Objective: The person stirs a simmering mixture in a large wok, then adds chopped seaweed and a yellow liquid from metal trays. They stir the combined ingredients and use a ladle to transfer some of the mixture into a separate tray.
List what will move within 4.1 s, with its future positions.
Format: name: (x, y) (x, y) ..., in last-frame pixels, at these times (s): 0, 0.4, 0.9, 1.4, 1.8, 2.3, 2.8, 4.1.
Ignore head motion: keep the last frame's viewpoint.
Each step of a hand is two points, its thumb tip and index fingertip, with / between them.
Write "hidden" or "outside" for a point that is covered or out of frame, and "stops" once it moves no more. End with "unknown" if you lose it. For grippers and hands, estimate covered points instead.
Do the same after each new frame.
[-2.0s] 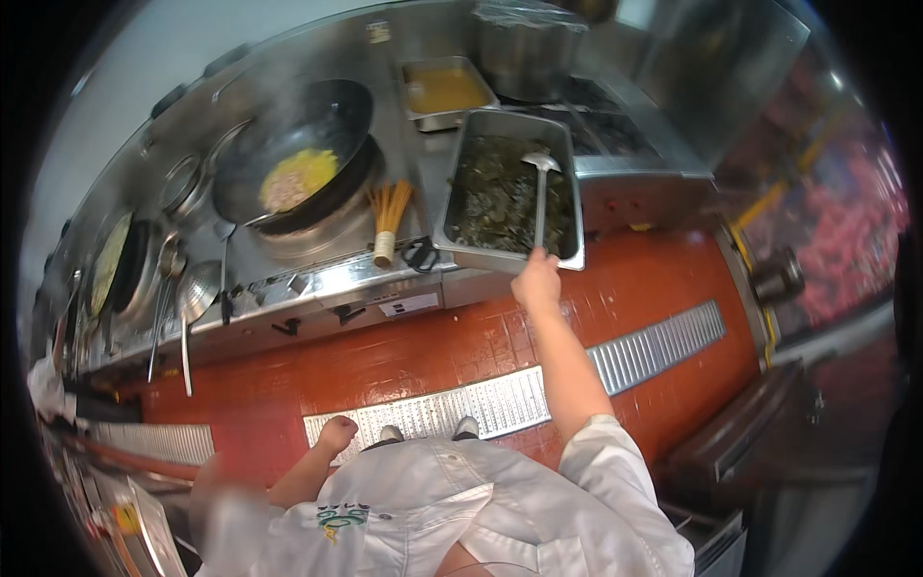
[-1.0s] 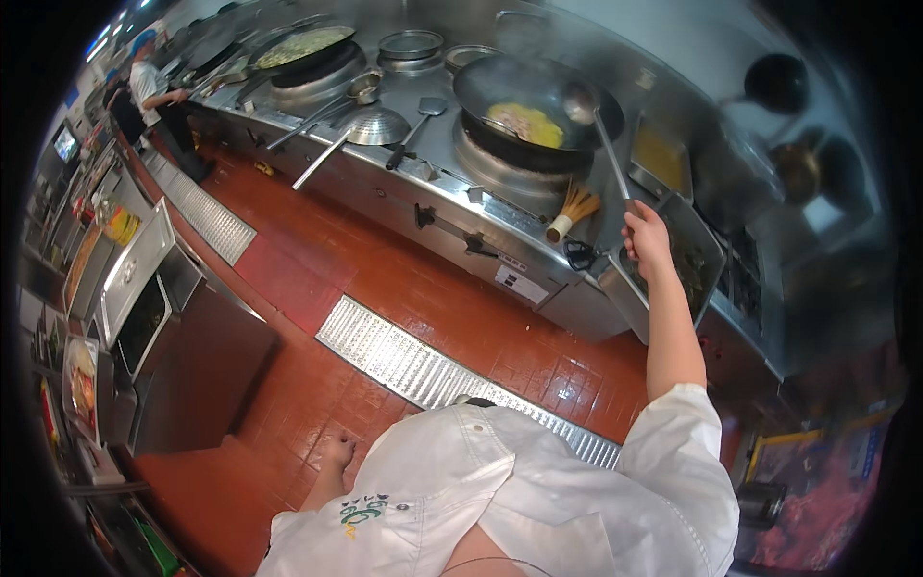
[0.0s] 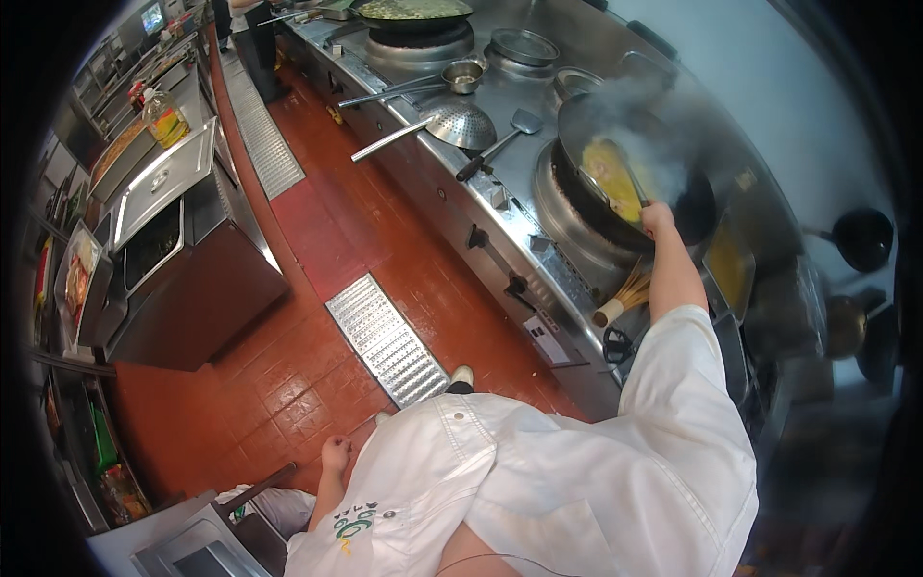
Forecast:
long-handled metal ladle: (629, 176) (658, 229) (671, 227) (653, 200) (611, 174) (672, 220) (612, 185) (697, 226)
left hand: (347, 438)/(347, 442) (314, 449)/(313, 453) (334, 426)/(334, 429) (314, 454)/(314, 457) (313, 435)/(315, 438) (308, 436)/(310, 440) (303, 425)/(306, 427) (315, 382)/(315, 386)
right hand: (642, 213)/(641, 213) (684, 261)/(684, 250) (713, 251)/(707, 245) (652, 211)/(651, 215) (644, 230)/(645, 222) (658, 243)/(653, 247) (637, 236)/(640, 230) (746, 258)/(738, 250)

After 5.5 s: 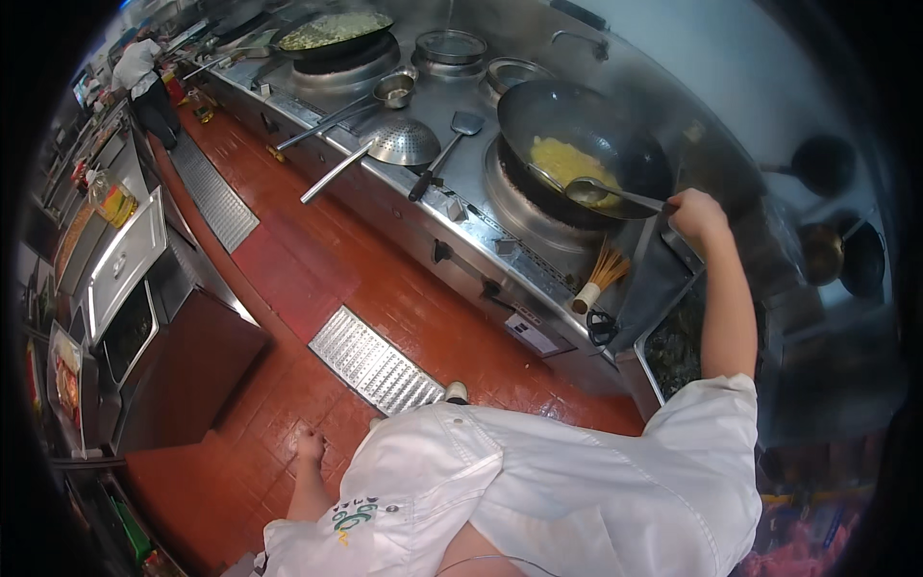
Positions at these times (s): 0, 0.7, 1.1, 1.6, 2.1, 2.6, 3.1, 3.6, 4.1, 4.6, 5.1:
long-handled metal ladle: (620, 195) (581, 167) (567, 178) (617, 192) (566, 176) (640, 184) (573, 166) (640, 205) (593, 171) (571, 182) (571, 182)
left hand: (316, 433)/(319, 435) (336, 482)/(339, 485) (306, 444)/(309, 448) (320, 474)/(320, 477) (298, 440)/(303, 443) (316, 465)/(319, 466) (325, 459)/(327, 464) (332, 439)/(334, 442) (349, 461)/(352, 464) (357, 466)/(353, 464) (468, 456)/(465, 458)
right hand: (676, 214)/(671, 203) (600, 192)/(599, 195) (617, 220)/(616, 213) (611, 216)/(609, 217) (608, 227)/(611, 214) (638, 212)/(639, 213) (610, 214)/(609, 192) (692, 222)/(680, 215) (608, 209)/(610, 198) (568, 419)/(578, 406) (575, 515)/(576, 515)

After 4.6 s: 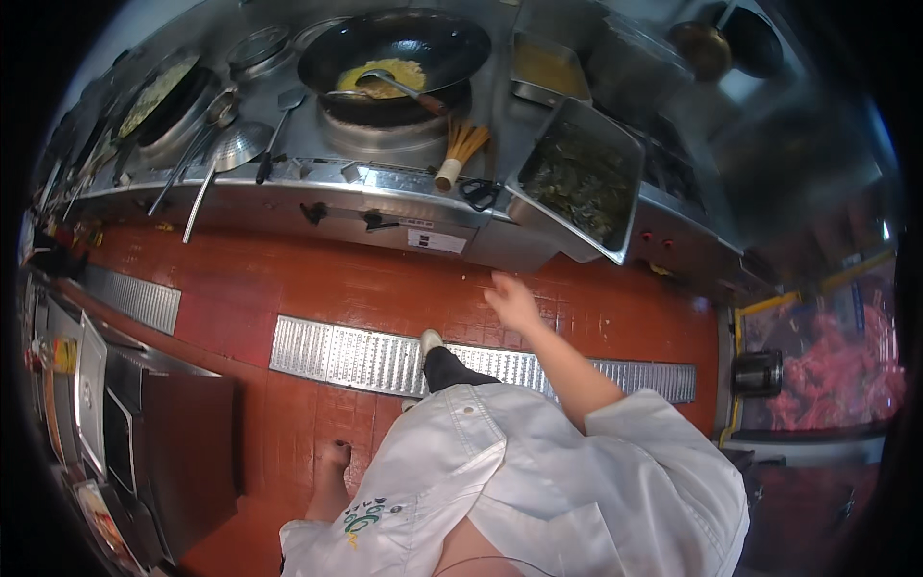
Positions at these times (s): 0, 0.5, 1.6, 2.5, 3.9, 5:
deep steel seaweed tray: (580, 180) (580, 180) (588, 177) (583, 170) (591, 156) (615, 138)
left hand: (349, 445)/(347, 445) (427, 380)/(427, 383) (532, 248)/(521, 241) (567, 274)/(557, 273) (587, 231)/(563, 220) (635, 183)/(631, 174)
right hand: (488, 292)/(495, 276) (577, 392)/(580, 391) (621, 166)/(618, 168) (604, 176)/(602, 172) (603, 161)/(601, 157) (590, 108)/(595, 106)

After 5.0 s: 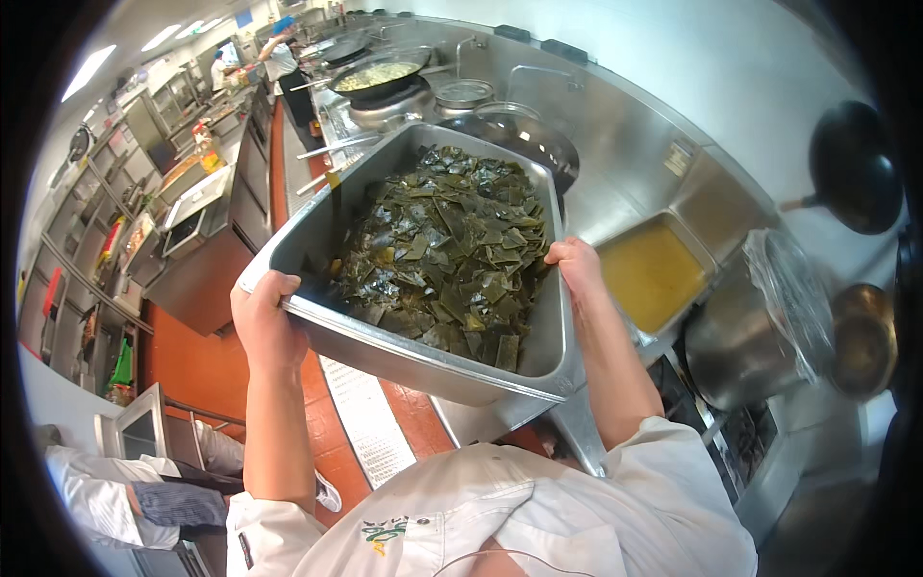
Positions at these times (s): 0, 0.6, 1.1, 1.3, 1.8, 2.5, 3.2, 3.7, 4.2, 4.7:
deep steel seaweed tray: (425, 260) (409, 277) (414, 271) (420, 268) (449, 230) (436, 160) (404, 171) (290, 380) (387, 500) (529, 554)
left hand: (285, 278)/(287, 264) (260, 211)/(257, 219) (291, 156)/(291, 165) (307, 140)/(306, 151) (392, 98)/(382, 105) (509, 61)/(480, 54) (466, 55)/(430, 44) (139, 335)/(141, 321) (272, 392)/(287, 374) (450, 431)/(463, 420)
right hand: (548, 250)/(562, 252) (502, 267)/(511, 272) (506, 308)/(521, 312) (495, 309)/(512, 317) (495, 294)/(509, 300) (422, 252)/(419, 255) (388, 263)/(386, 253) (411, 423)/(401, 396) (432, 529)/(428, 531) outside

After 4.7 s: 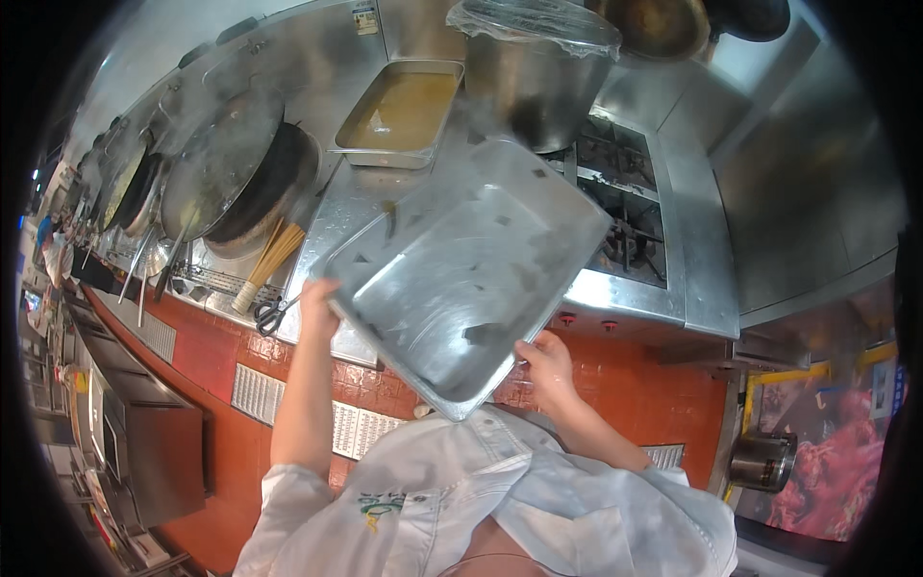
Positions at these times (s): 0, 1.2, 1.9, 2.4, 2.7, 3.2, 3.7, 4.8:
deep steel seaweed tray: (461, 274) (549, 169) stops
steel tray for yellow broth: (401, 113) (388, 109) (378, 132) (360, 178) (349, 215) (335, 266) (319, 287) (207, 264)
left hand: (332, 283)/(335, 270) (401, 157)/(401, 163) (378, 200)/(380, 207) (363, 267)/(367, 274) (347, 323)/(350, 327) (319, 386)/(317, 380) (301, 409)/(296, 400) (194, 406)/(189, 400)
right hand: (517, 343)/(515, 338) (639, 353)/(625, 362) (493, 297)/(492, 304) (471, 254)/(470, 258) (460, 200)/(463, 205) (438, 177)/(449, 181) (433, 195)/(437, 216) (377, 171)/(384, 190)

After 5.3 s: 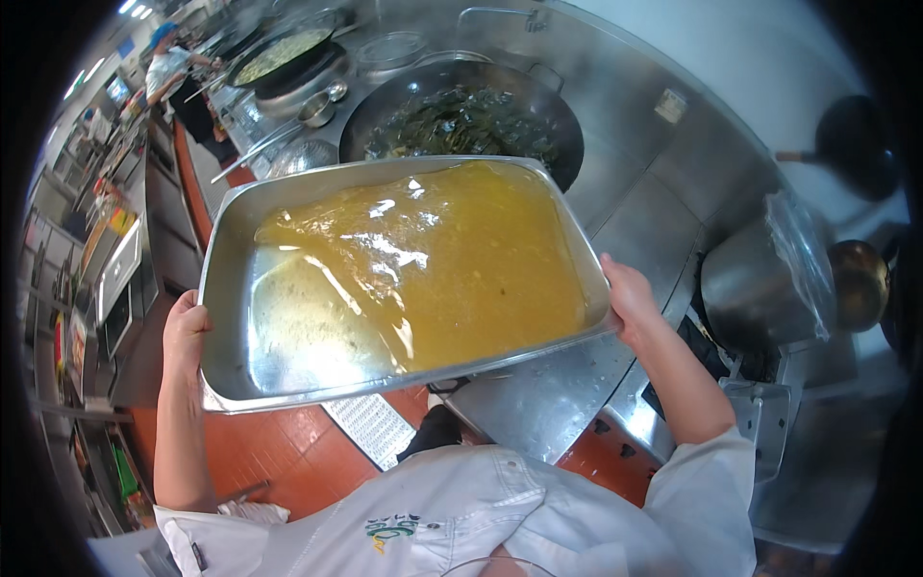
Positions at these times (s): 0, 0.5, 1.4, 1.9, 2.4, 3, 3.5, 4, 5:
steel tray for yellow broth: (407, 281) (359, 202) (356, 163) (352, 146) (355, 140) (349, 131) (350, 117) (361, 93) (316, 94)
left hand: (207, 319)/(208, 306) (202, 223)/(204, 218) (207, 166)/(207, 168) (212, 126)/(208, 126) (214, 95)/(205, 99) (224, 50)/(211, 57) (236, 7)/(226, 12) outside outside
right hand: (607, 253)/(590, 269) (543, 184)/(532, 203) (527, 155)/(525, 172) (529, 148)/(532, 162) (533, 149)/(536, 160) (535, 150)/(534, 161) (513, 182)/(507, 191) (488, 201)/(481, 211) (451, 225)/(441, 235)

